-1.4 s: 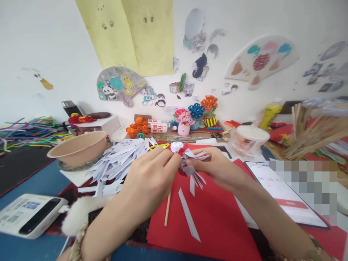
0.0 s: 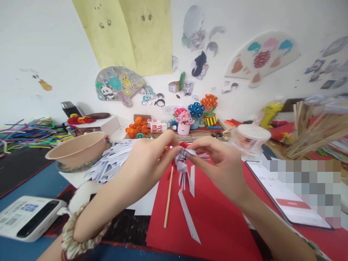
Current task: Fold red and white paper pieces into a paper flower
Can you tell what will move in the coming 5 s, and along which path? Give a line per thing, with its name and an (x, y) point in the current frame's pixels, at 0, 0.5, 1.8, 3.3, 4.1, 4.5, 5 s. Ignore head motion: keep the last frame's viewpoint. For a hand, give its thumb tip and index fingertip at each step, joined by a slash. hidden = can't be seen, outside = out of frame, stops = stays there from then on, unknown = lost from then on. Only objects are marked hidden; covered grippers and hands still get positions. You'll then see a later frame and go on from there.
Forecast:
left hand: (177, 149)/(176, 153) (175, 144)/(179, 146) (177, 144)/(178, 150) (182, 151)/(186, 159) (181, 150)/(179, 157) (185, 151)/(179, 159) (183, 147)/(184, 154)
right hand: (188, 155)/(189, 151) (180, 161)/(180, 153) (194, 148)/(192, 147) (191, 157)/(188, 161) (192, 152)/(188, 159) (193, 152)/(187, 161) (196, 151)/(193, 143)

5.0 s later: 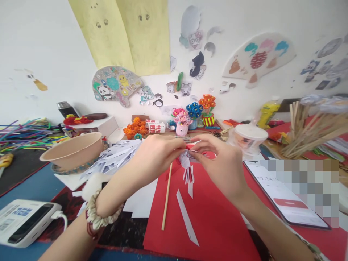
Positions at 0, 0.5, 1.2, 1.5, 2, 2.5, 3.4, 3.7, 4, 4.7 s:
red and white folded paper flower: (186, 159) (185, 155) (187, 157) (190, 154) (191, 151) (194, 161) (200, 169) (202, 173) (204, 180) (192, 164)
left hand: (181, 148)/(182, 154) (181, 146)/(181, 152) (179, 151)/(186, 154) (176, 150)/(180, 153) (184, 141)/(183, 155) (186, 166)/(190, 145) (190, 178)/(202, 159) (192, 184)/(201, 168) (195, 198)/(200, 175) (187, 166)/(185, 162)
right hand: (194, 152)/(191, 143) (190, 150)/(188, 142) (192, 156)/(187, 151) (184, 155)/(183, 144) (187, 151)/(182, 146) (187, 167)/(188, 165) (191, 176)/(191, 176) (194, 181)/(195, 182) (199, 192)/(199, 192) (192, 164)/(190, 169)

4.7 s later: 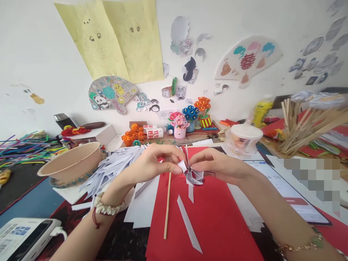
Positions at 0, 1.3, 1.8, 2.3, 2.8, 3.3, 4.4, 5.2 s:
red and white folded paper flower: (190, 170) (191, 145) (192, 144) (191, 148) (196, 149) (196, 144) (198, 153) (184, 138)
left hand: (185, 171)/(183, 168) (180, 142)/(181, 146) (180, 141)/(180, 149) (178, 141)/(179, 150) (184, 141)/(189, 137) (187, 140)/(184, 147) (187, 147)/(191, 133) (194, 146)/(182, 141)
right hand: (189, 169)/(188, 174) (189, 147)/(194, 150) (190, 146)/(195, 149) (188, 148)/(189, 146) (189, 147)/(193, 145) (193, 147)/(195, 145) (190, 154)/(192, 162) (206, 131)/(199, 130)

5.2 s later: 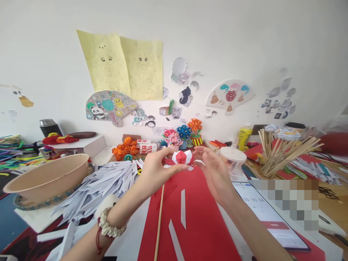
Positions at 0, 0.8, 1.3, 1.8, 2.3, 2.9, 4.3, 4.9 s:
red and white folded paper flower: (182, 157) (178, 160) (184, 163) (191, 170) (191, 170) (196, 169) (186, 158) (185, 154)
left hand: (191, 166)/(179, 160) (172, 161)/(175, 169) (187, 169)/(181, 168) (189, 166)/(192, 165) (190, 166)/(186, 172) (191, 163)/(186, 172) (181, 163)/(182, 158) (180, 172)/(190, 178)
right hand: (202, 152)/(195, 151) (194, 160)/(190, 156) (192, 162)/(186, 163) (188, 182)/(184, 168) (186, 183)/(188, 154) (193, 181)/(198, 149) (194, 166)/(201, 153) (196, 159)/(197, 166)

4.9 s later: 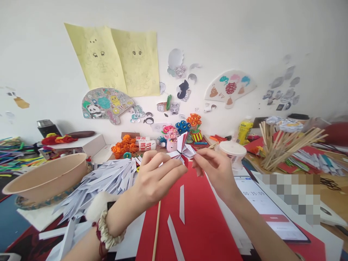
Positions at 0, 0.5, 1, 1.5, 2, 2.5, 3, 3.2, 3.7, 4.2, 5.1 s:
red and white folded paper flower: (182, 151) (183, 157) (180, 160) (180, 157) (183, 158) (185, 171) (183, 184) (181, 183) (177, 170) (184, 166) (181, 173)
left hand: (176, 170)/(186, 174) (185, 164)/(180, 152) (184, 166)/(184, 177) (184, 161)/(181, 178) (187, 164)/(182, 169) (182, 164)/(180, 166) (178, 174)/(180, 177) (173, 172)/(175, 179) (166, 162)/(166, 168) (173, 162)/(168, 170) (177, 161)/(176, 167)
right hand: (193, 155)/(194, 162) (196, 161)/(198, 166) (190, 163)/(192, 171) (186, 165)/(190, 166) (192, 165)/(187, 162) (191, 166)/(185, 165) (186, 172)/(182, 174) (184, 173)/(181, 175) (180, 171)/(179, 159) (181, 166)/(181, 163) (178, 173)/(180, 177)

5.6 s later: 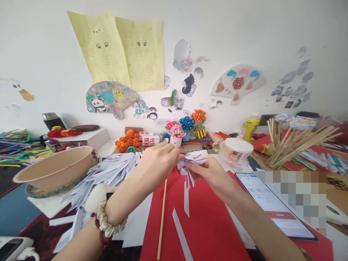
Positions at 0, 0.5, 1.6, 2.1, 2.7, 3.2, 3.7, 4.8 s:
red and white folded paper flower: (189, 163) (189, 167) (193, 160) (196, 162) (198, 165) (200, 165) stops
left hand: (183, 154)/(172, 163) (184, 155)/(180, 158) (181, 155)/(180, 163) (189, 160)/(190, 159) (186, 165)/(185, 175) (192, 173)/(195, 171) (186, 156)/(193, 157) (192, 160)/(198, 159)
right hand: (183, 161)/(185, 169) (183, 165)/(184, 169) (185, 161)/(189, 169) (188, 163)/(185, 156) (206, 159)/(199, 153) (208, 161)/(203, 157) (200, 159)/(197, 161) (211, 159)/(202, 155)

